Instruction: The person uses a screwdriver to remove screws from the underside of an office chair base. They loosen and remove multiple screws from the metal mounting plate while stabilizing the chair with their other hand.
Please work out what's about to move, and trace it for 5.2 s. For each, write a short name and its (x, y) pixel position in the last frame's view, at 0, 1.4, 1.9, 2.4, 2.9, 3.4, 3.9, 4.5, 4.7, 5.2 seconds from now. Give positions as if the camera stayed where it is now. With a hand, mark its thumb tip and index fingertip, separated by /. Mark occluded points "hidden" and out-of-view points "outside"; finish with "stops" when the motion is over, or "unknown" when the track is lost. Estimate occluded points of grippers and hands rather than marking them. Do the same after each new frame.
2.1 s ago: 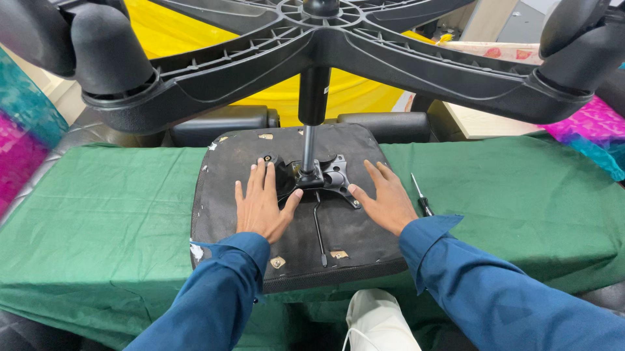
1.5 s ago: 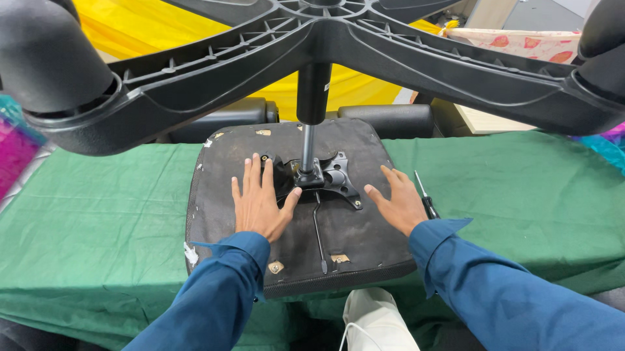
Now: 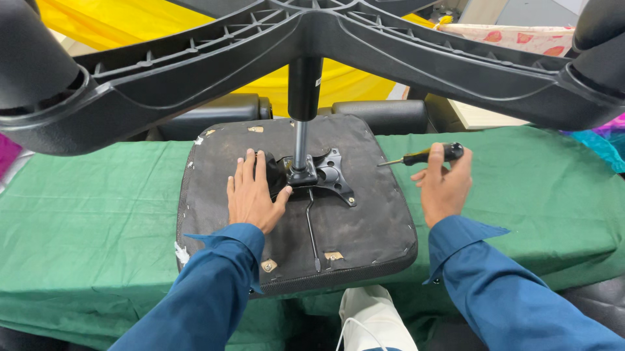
black-handled screwdriver: (422, 156) (370, 174) (365, 170) stops
right hand: (436, 147)/(442, 149) (375, 155)/(380, 144) (360, 151)/(369, 133) (360, 152)/(369, 137) (359, 144)/(365, 129) (363, 144)/(371, 134) (367, 150)/(374, 128) (366, 145)/(370, 119) (367, 141)/(369, 125) (372, 139)/(374, 126)

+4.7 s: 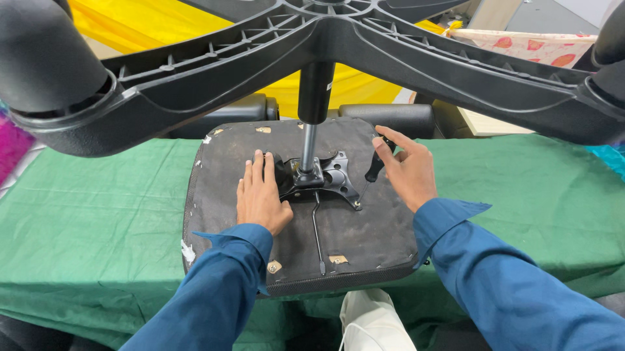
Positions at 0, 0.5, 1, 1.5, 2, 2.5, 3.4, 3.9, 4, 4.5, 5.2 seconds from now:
right hand: (377, 145)/(379, 130) (383, 143)/(384, 131) (382, 145)/(386, 131) (381, 146)/(384, 133) (383, 146)/(386, 136) (393, 149)/(389, 139) (392, 151)/(392, 137) (384, 147)/(385, 135) (388, 149)/(388, 135) (378, 148)/(381, 137) (380, 148)/(385, 138)

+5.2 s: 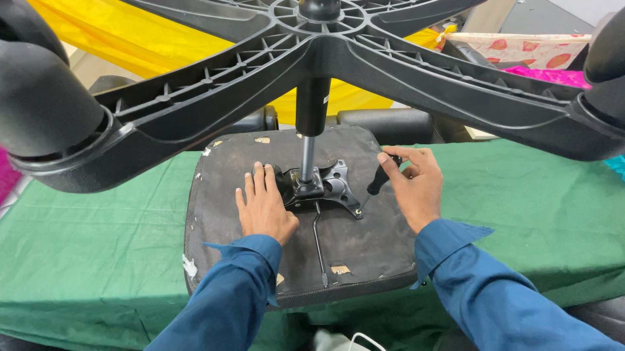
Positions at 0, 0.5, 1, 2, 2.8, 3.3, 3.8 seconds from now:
right hand: (381, 157)/(385, 147) (394, 157)/(391, 146) (387, 154)/(386, 140) (382, 156)/(384, 149) (377, 158)/(381, 146) (391, 160)/(385, 149) (391, 161)/(387, 150)

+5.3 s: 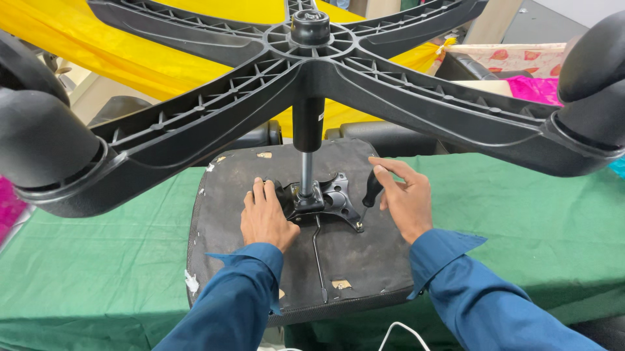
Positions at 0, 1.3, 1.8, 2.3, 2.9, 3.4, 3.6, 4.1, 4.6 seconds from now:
right hand: (377, 171)/(371, 161) (379, 167)/(380, 160) (389, 166)/(388, 158) (398, 171)/(383, 160) (392, 168)/(389, 158) (385, 168)/(386, 155) (385, 168)/(386, 155) (392, 169)/(387, 158) (384, 162)/(388, 152)

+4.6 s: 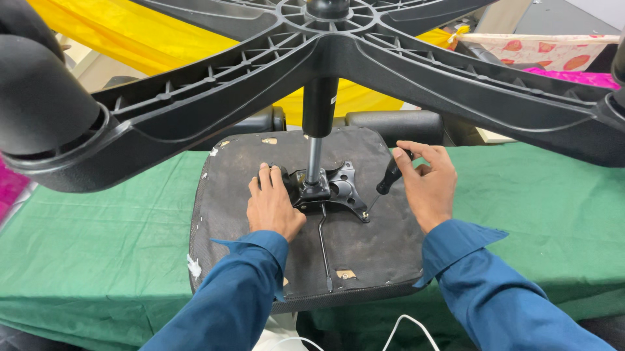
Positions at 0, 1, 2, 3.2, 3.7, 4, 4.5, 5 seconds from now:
right hand: (396, 151)/(400, 140) (397, 155)/(400, 145) (408, 155)/(405, 145) (392, 152)/(395, 147) (395, 153)/(395, 147) (394, 154)/(393, 145) (391, 155)/(393, 146) (388, 150)/(388, 144)

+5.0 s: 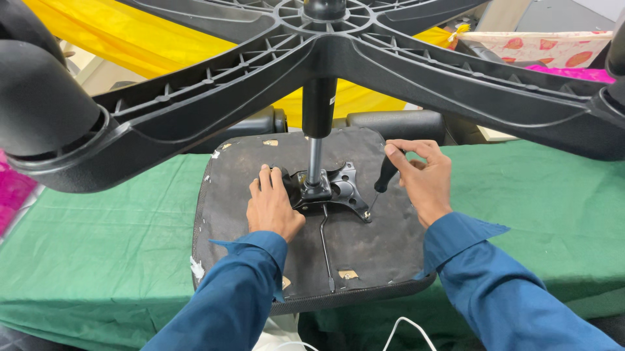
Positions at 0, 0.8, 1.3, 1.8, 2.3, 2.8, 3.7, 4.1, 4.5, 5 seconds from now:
right hand: (389, 149)/(388, 144) (392, 154)/(392, 140) (390, 156)/(391, 143) (392, 154)/(394, 147) (394, 155)/(394, 148) (405, 155)/(401, 146) (398, 156)/(398, 144) (397, 155)/(396, 148) (403, 157)/(395, 146) (396, 156)/(395, 142)

